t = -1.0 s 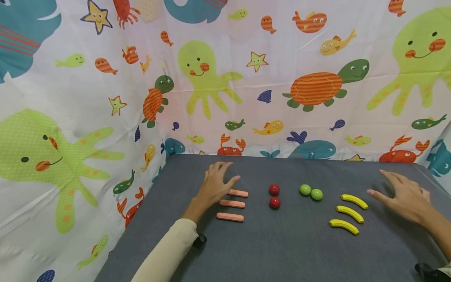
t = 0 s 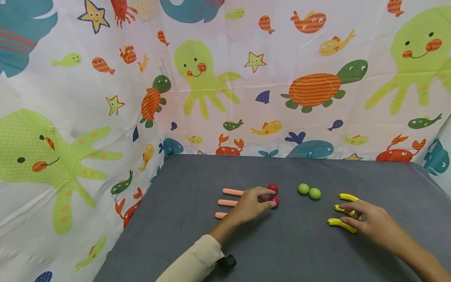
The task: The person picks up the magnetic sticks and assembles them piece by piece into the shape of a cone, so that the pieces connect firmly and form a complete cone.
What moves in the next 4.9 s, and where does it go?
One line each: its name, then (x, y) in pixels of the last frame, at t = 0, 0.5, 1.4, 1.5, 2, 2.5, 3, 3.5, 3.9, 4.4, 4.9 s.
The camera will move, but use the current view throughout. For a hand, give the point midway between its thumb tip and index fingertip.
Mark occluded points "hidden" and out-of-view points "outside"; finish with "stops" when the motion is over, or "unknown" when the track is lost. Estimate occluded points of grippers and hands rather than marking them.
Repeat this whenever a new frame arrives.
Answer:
red magnetic ball: (275, 202) (275, 202) (275, 208) (275, 208) (281, 210) (286, 218) (289, 220) (290, 221) stops
curved yellow magnetic stick: (342, 223) (341, 223) (340, 226) (339, 226) (326, 222) (314, 224) (309, 227) (309, 228) (309, 231) (311, 236) (301, 242)
left hand: (276, 197) (277, 201) (278, 206) (278, 206) (285, 208) (291, 217) (293, 219) (294, 220) (293, 222) (286, 219) (286, 229)
right hand: (339, 214) (337, 223) (336, 225) (335, 224) (323, 221) (311, 222) (306, 226) (306, 227) (303, 227) (292, 220) (289, 222)

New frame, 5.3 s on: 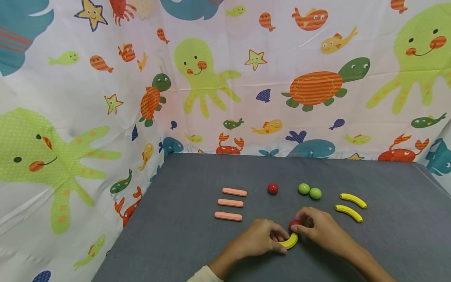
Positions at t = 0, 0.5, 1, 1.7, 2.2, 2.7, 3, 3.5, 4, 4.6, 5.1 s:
red magnetic ball: (295, 226) (298, 228) (298, 233) stops
curved yellow magnetic stick: (290, 243) (283, 235) stops
curved yellow magnetic stick: (350, 211) (350, 211) (350, 211) (350, 211) (350, 211) (349, 212) (349, 213) (350, 218) (346, 216) (330, 217) (319, 219)
left hand: (289, 245) (282, 232) (284, 222) (300, 230) (297, 233) stops
right hand: (293, 224) (296, 226) (298, 229) (316, 197) (334, 192) (341, 200) (341, 203) (341, 210) (337, 209) (325, 207) (315, 210)

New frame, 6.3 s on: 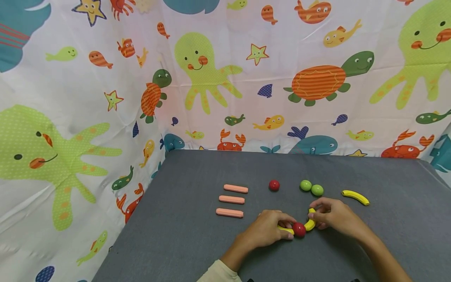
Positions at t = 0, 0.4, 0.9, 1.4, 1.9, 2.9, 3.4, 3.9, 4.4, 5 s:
red magnetic ball: (299, 230) (299, 230) (299, 229) (302, 229) (309, 229) (313, 226) (312, 226) (316, 227) stops
curved yellow magnetic stick: (285, 230) (283, 230) (282, 229) (284, 233) (297, 240) (309, 242) (309, 243) (313, 246) stops
curved yellow magnetic stick: (311, 220) (312, 220) (312, 219) (310, 215) (309, 212) stops
left hand: (296, 229) (292, 226) (280, 223) (280, 229) (292, 240) (302, 247) (303, 243) (291, 219) (280, 190) (279, 185)

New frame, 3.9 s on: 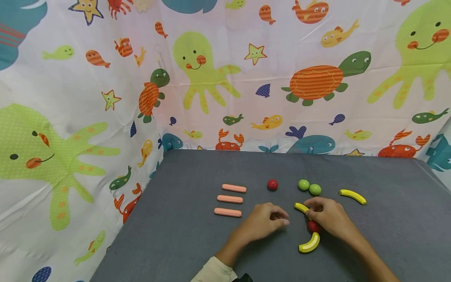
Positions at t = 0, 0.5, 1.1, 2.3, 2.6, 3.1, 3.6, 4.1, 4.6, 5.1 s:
red magnetic ball: (272, 185) (272, 185) (272, 185) (274, 191) (274, 193) (279, 197) (284, 201) (288, 202) stops
left hand: (289, 219) (278, 189) (277, 185) (279, 188) (279, 191) (283, 196) (287, 199) (291, 200) (290, 201) (296, 223)
right hand: (305, 208) (304, 209) (303, 209) (304, 210) (305, 208) (305, 207) (302, 207) (301, 208) (302, 208) (296, 203)

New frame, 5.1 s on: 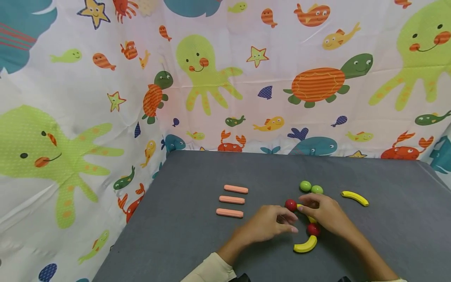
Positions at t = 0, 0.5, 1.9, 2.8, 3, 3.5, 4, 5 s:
red magnetic ball: (314, 230) (314, 230) (297, 237) (281, 225) (277, 221) (275, 218) (274, 218) hidden
red magnetic ball: (291, 205) (290, 206) (312, 215) (312, 223) (309, 224) (307, 227) stops
curved yellow magnetic stick: (307, 247) (309, 245) (281, 230) (273, 212) (272, 208) (272, 205) stops
curved yellow magnetic stick: (309, 214) (310, 218) (312, 234) (299, 233) (294, 231) (289, 231) (288, 231) (295, 235)
left hand: (298, 224) (305, 246) (281, 218) (277, 201) (277, 199) (277, 196) (279, 196) (303, 222)
right hand: (298, 204) (289, 201) (309, 210) (311, 220) (309, 223) (306, 226) (307, 221) (334, 188)

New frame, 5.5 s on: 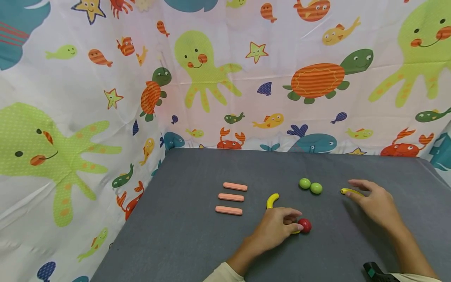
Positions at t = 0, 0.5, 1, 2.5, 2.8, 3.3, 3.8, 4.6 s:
red magnetic ball: hidden hidden hidden (266, 211) (266, 211) (266, 211) (272, 217) (281, 225)
curved yellow magnetic stick: (271, 200) (271, 200) (271, 200) (270, 199) (270, 199) (269, 199) (275, 193) (276, 211)
curved yellow magnetic stick: (295, 233) hidden hidden hidden hidden hidden (286, 228) (298, 236)
curved yellow magnetic stick: (353, 192) (352, 196) (351, 206) (315, 209) (313, 211) (312, 212) (311, 214) (313, 210)
left hand: (303, 220) (305, 223) (306, 224) (304, 222) (303, 223) (303, 222) (290, 204) (279, 205)
right hand: (346, 185) (347, 192) (347, 200) (315, 202) (312, 203) (310, 204) stops

